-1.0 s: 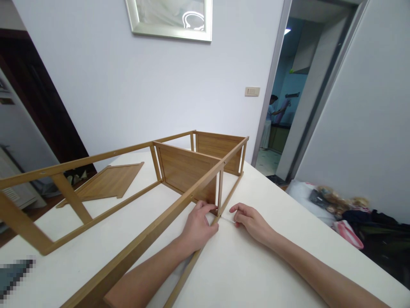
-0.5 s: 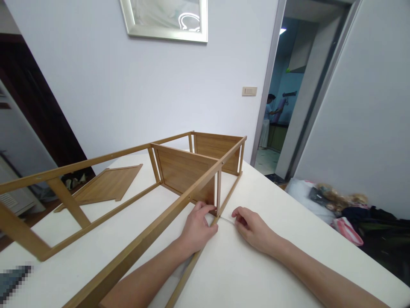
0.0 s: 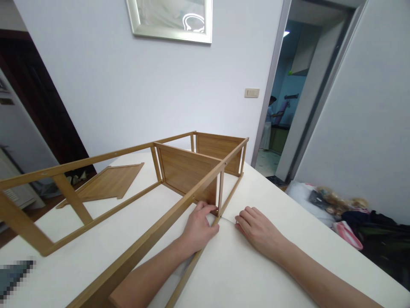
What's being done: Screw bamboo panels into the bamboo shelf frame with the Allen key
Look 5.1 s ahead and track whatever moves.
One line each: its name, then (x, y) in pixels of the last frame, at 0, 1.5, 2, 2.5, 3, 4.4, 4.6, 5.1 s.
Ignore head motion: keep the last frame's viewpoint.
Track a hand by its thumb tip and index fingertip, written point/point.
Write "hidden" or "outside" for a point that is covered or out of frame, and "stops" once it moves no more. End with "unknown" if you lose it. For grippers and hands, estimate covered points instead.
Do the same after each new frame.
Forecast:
right hand: (237, 223)/(238, 224) (239, 219)/(238, 222) (241, 222)/(237, 224) (237, 223)/(235, 226) (235, 224)/(234, 231) (237, 232)/(231, 232) (237, 230)/(235, 233) (237, 227)/(239, 233)

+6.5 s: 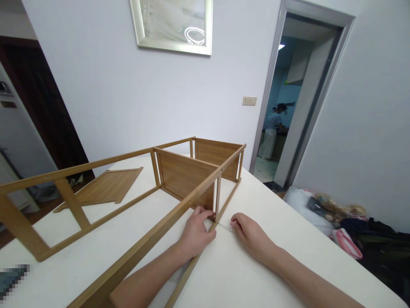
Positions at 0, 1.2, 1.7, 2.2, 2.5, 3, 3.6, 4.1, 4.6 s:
right hand: (234, 221)/(233, 227) (234, 229)/(234, 235) (233, 227)/(231, 231) (236, 226)/(234, 229) (236, 227)/(237, 230) (240, 229)/(239, 231) (233, 227)/(232, 231) (230, 227)/(230, 232) (226, 233)/(225, 236)

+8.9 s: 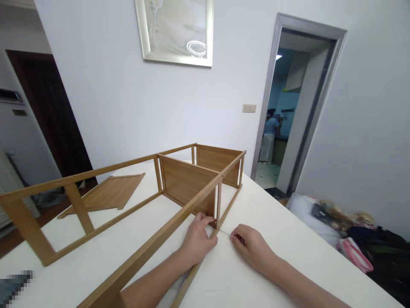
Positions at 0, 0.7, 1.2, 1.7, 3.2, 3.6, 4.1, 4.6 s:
metal Allen key: (227, 234) (233, 226) (237, 180) (237, 177) (239, 182) stops
left hand: (212, 237)/(216, 221) (216, 239)/(218, 224) (214, 189)/(209, 172) (228, 182)/(229, 170) (227, 182)/(229, 176) stops
right hand: (235, 235)/(234, 241) (238, 224)/(241, 232) (240, 179)/(243, 185) (245, 180)/(246, 178) (248, 180)/(247, 188) (250, 176)/(248, 177) (250, 186)/(248, 177) (250, 189)/(245, 185)

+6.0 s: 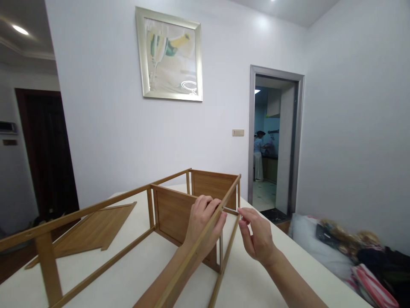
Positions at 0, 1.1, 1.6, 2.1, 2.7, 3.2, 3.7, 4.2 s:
bamboo shelf frame with panels: (183, 221) (183, 221) (183, 221) (183, 221) (184, 225) (185, 214) (185, 208) (180, 212)
metal Allen key: (232, 211) (232, 211) (232, 211) (234, 211) (250, 219) (244, 280) (229, 287) (210, 297)
left hand: (221, 211)/(223, 203) (221, 211)/(223, 203) (221, 211)/(223, 203) (223, 212)/(224, 201) (200, 202)/(201, 196) (201, 191)/(197, 189) (204, 185)/(199, 179) outside
right hand: (243, 223)/(237, 210) (241, 214)/(238, 219) (242, 213)/(238, 216) (242, 214)/(238, 210) (254, 216)/(258, 227) (246, 262)/(253, 270) (245, 261)/(249, 273) (214, 274)/(220, 286)

